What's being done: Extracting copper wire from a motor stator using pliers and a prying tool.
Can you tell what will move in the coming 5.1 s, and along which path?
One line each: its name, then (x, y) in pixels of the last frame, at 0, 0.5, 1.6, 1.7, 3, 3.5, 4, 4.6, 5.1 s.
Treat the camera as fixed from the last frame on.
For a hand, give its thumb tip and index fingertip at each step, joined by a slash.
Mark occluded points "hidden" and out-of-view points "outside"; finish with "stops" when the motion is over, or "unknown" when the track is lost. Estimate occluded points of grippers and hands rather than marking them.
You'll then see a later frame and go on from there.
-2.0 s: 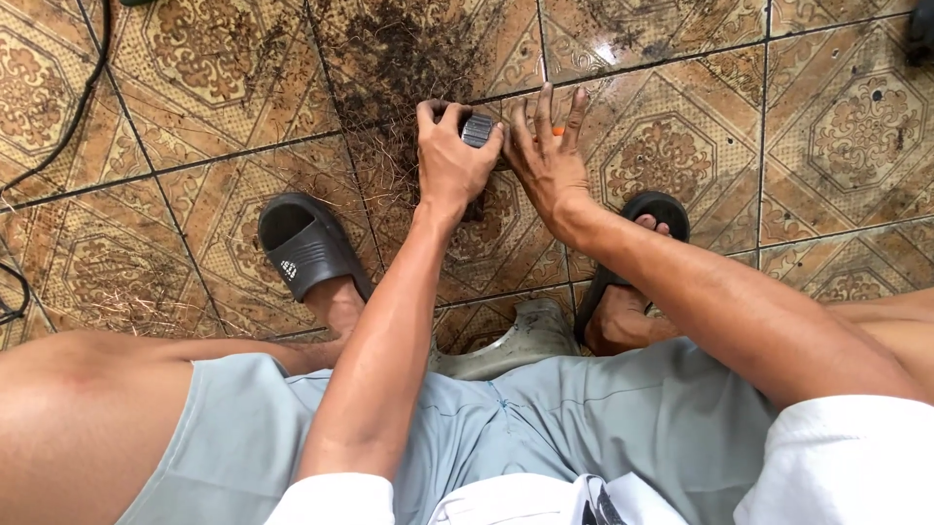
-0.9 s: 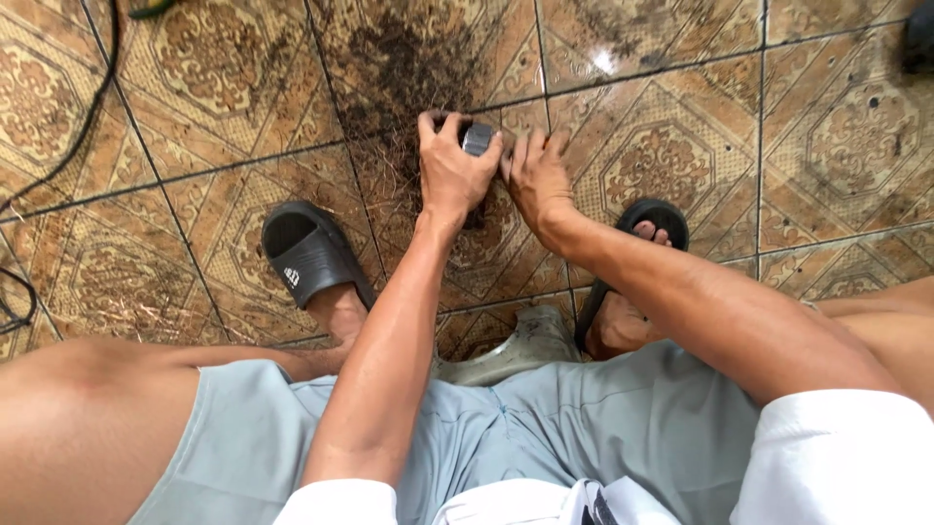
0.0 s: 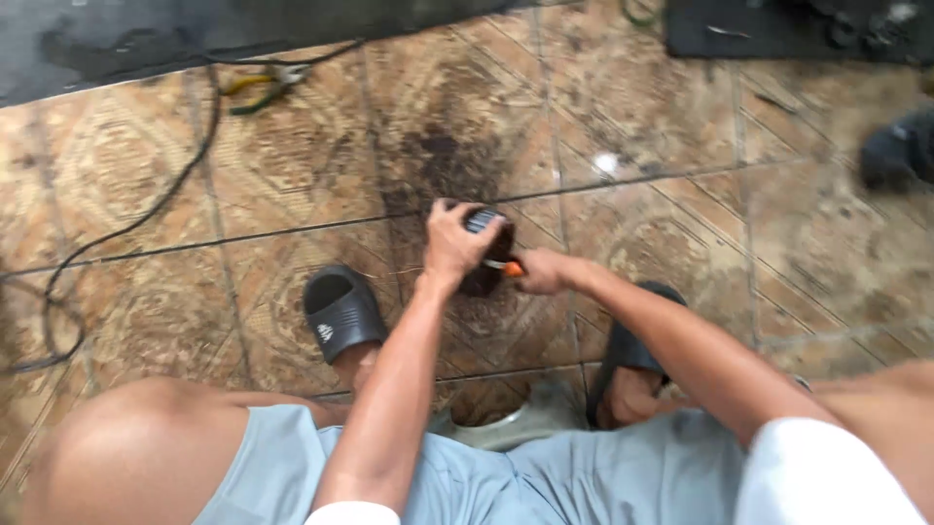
orange-handled pliers: (514, 268) (549, 231) hidden hidden (519, 276) (531, 250) (543, 222) (537, 225) (534, 228)
right hand: (526, 280)/(525, 277) (547, 247)/(526, 227) (537, 243)/(537, 244) (534, 253)/(535, 254) (518, 293)/(517, 287) (509, 255)/(508, 244) (531, 242)/(523, 231) (546, 251)/(524, 238) (558, 246)/(506, 213)

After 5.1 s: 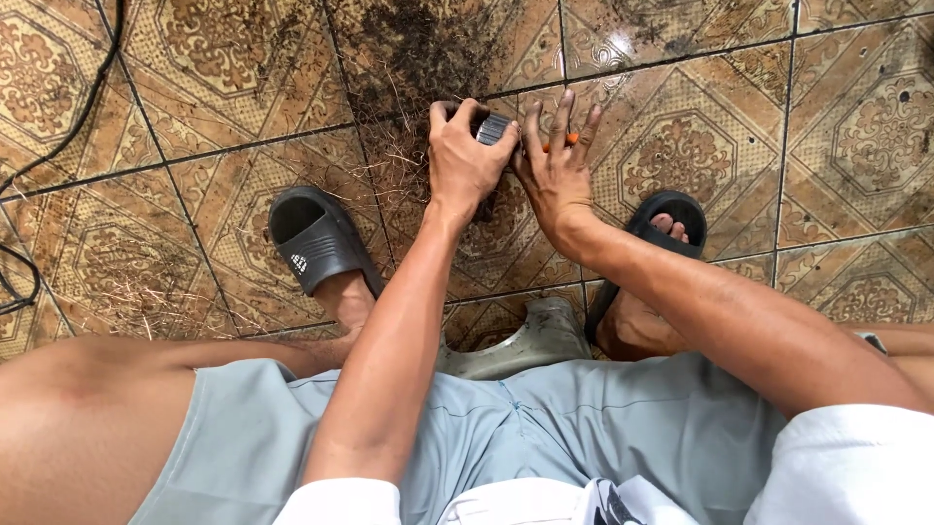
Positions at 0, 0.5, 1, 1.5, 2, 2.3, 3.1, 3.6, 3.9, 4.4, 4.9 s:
orange-handled pliers: (555, 143) (559, 153) (540, 179) (567, 161) hidden hidden (549, 219) (537, 206) stops
left hand: (513, 123)/(483, 113) (519, 113)/(485, 105) (514, 114)/(488, 107) (513, 133)/(487, 120) (515, 121)/(485, 115) (515, 123)/(485, 115) (508, 124)/(483, 120) (512, 125)/(484, 120) (511, 128)/(486, 124) stops
right hand: (582, 164)/(522, 126) (565, 167)/(560, 145) (548, 193)/(556, 202) (539, 176)/(531, 164) (573, 175)/(550, 150) (575, 165)/(543, 135) (549, 229)/(547, 231) (533, 215)/(531, 213) (524, 224)/(532, 218) (522, 228)/(529, 229) (534, 237)/(533, 225)

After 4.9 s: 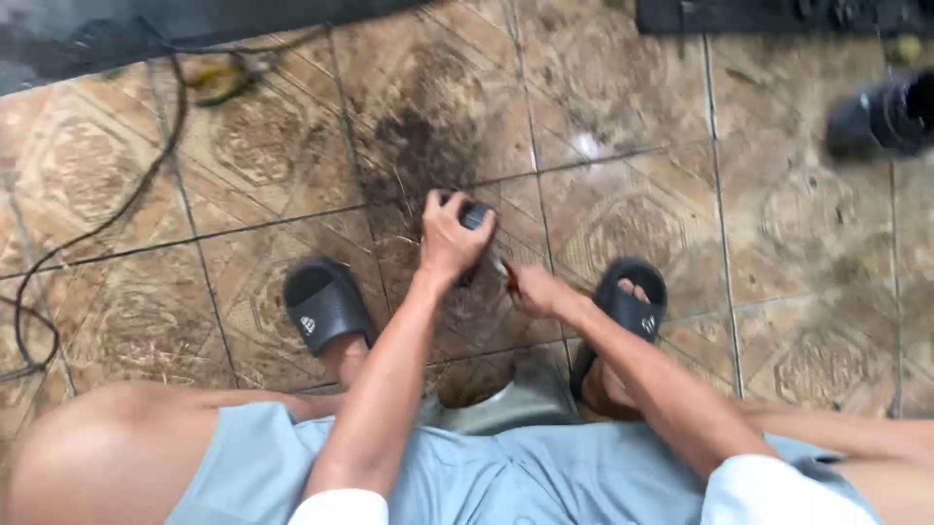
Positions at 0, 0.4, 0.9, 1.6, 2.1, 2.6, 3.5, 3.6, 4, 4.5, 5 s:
orange-handled pliers: (514, 283) (532, 291) (567, 289) (516, 276) (503, 289) (518, 280) (517, 286) (516, 286) (510, 283) (513, 280) (507, 288)
right hand: (515, 309)/(514, 298) (531, 312)/(530, 296) (563, 302)/(556, 292) (508, 290)/(508, 270) (491, 294)/(493, 295) (513, 288)/(519, 282) (507, 289)/(514, 289) (517, 292)/(522, 282) (501, 297)/(507, 300) (504, 288)/(511, 284) (501, 299)/(505, 303)

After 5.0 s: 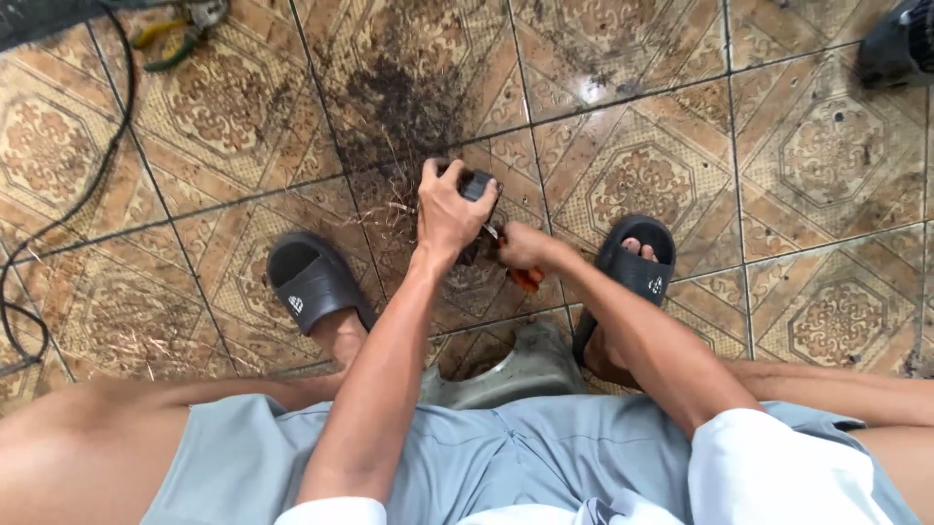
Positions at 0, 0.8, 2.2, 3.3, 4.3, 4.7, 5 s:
orange-handled pliers: (508, 251) (518, 247) (541, 236) (525, 251) stops
right hand: (502, 263)/(506, 267) (510, 244)/(507, 230) (534, 245)/(544, 246) (506, 250)/(511, 249) (510, 257)/(511, 254) (513, 249)/(513, 246) (514, 248)/(515, 245)

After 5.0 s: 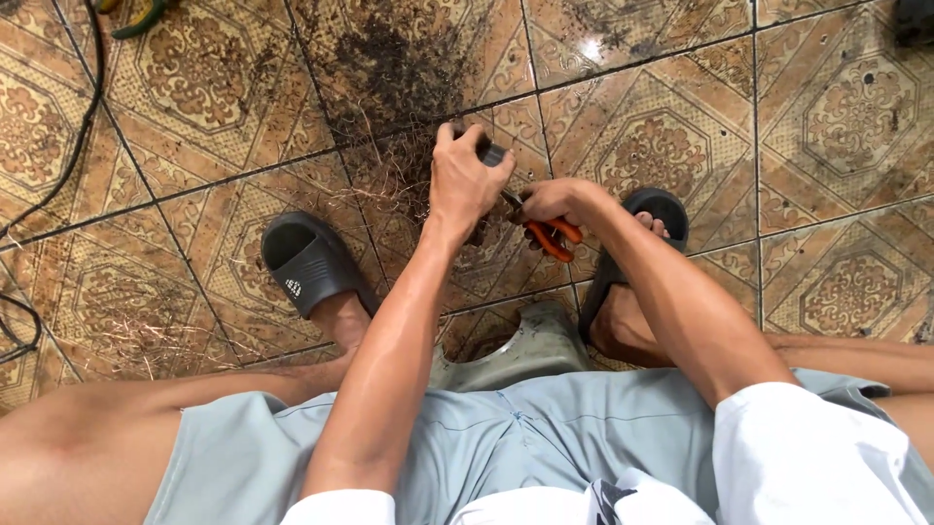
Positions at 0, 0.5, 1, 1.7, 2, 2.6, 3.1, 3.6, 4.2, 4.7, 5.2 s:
motor stator with copper windings: (480, 191) (489, 217) (487, 204) (477, 200) (475, 204) (469, 205) (472, 204) (473, 203) (473, 206) (472, 209) (473, 201)
orange-handled pliers: (534, 220) (535, 256) (537, 247) (540, 234) (533, 241) (526, 235) (517, 233) (516, 236) (507, 237) (524, 211) (503, 229)
left hand: (507, 152)/(487, 136) (515, 181)/(493, 164) (509, 177)/(489, 164) (498, 166)/(474, 154) (493, 164)/(472, 159) (489, 163)/(472, 161) (494, 166)/(473, 162) (495, 165)/(473, 161) (490, 164)/(470, 160) (494, 164)/(474, 162) (483, 159)/(465, 152)
right hand: (523, 218)/(523, 216) (510, 256)/(515, 255) (510, 236)/(521, 227) (529, 236)/(525, 236) (533, 255)/(535, 252) (525, 233)/(519, 221) (533, 247)/(513, 214) (527, 251)/(515, 222) (492, 247)/(499, 234) (530, 219)/(522, 213) (499, 234)/(496, 231)

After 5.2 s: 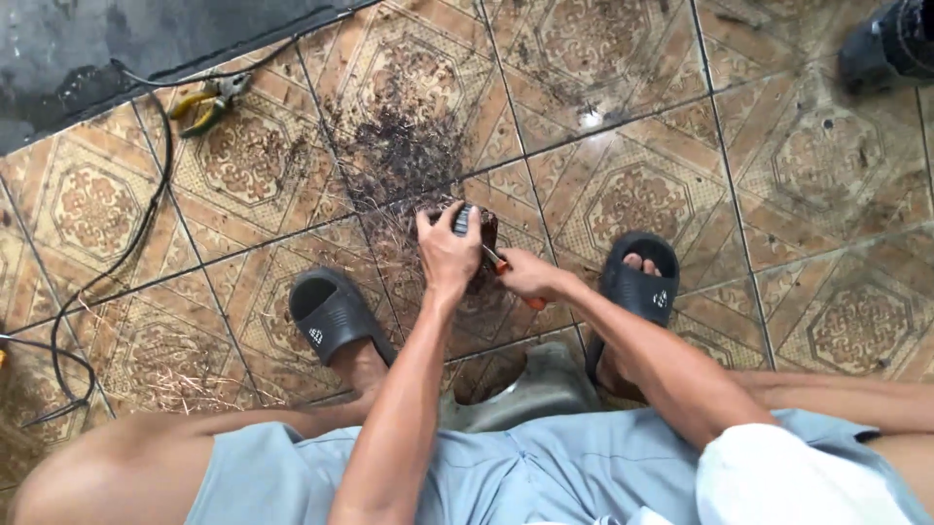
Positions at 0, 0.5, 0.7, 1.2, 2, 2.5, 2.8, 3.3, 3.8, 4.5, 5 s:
motor stator with copper windings: (471, 245) (467, 235) (471, 235) (465, 234) (466, 234) (468, 235) (468, 237) (473, 236) (480, 234) (478, 233) (469, 225)
orange-handled pliers: (505, 270) (506, 250) (512, 239) (516, 262) (491, 259) (489, 277) (496, 271) (507, 260) (519, 267) (539, 252) (538, 243)
left hand: (477, 208)/(463, 203) (482, 190)/(469, 188) (483, 193)/(470, 191) (478, 191)/(465, 186) (481, 194)/(469, 186) (479, 196)/(466, 188) (482, 193)/(450, 189) (482, 203)/(463, 224) (482, 197)/(469, 215) (479, 198)/(471, 225) (454, 177)/(458, 204)
right hand: (502, 274)/(499, 272) (497, 262)/(499, 251) (519, 258)/(509, 226) (519, 273)/(524, 266) (493, 257)/(490, 255) (486, 280)/(493, 273) (498, 265)/(507, 245) (516, 270)/(522, 258) (509, 269)/(511, 277) (543, 275)/(563, 276) (533, 258)/(535, 256)

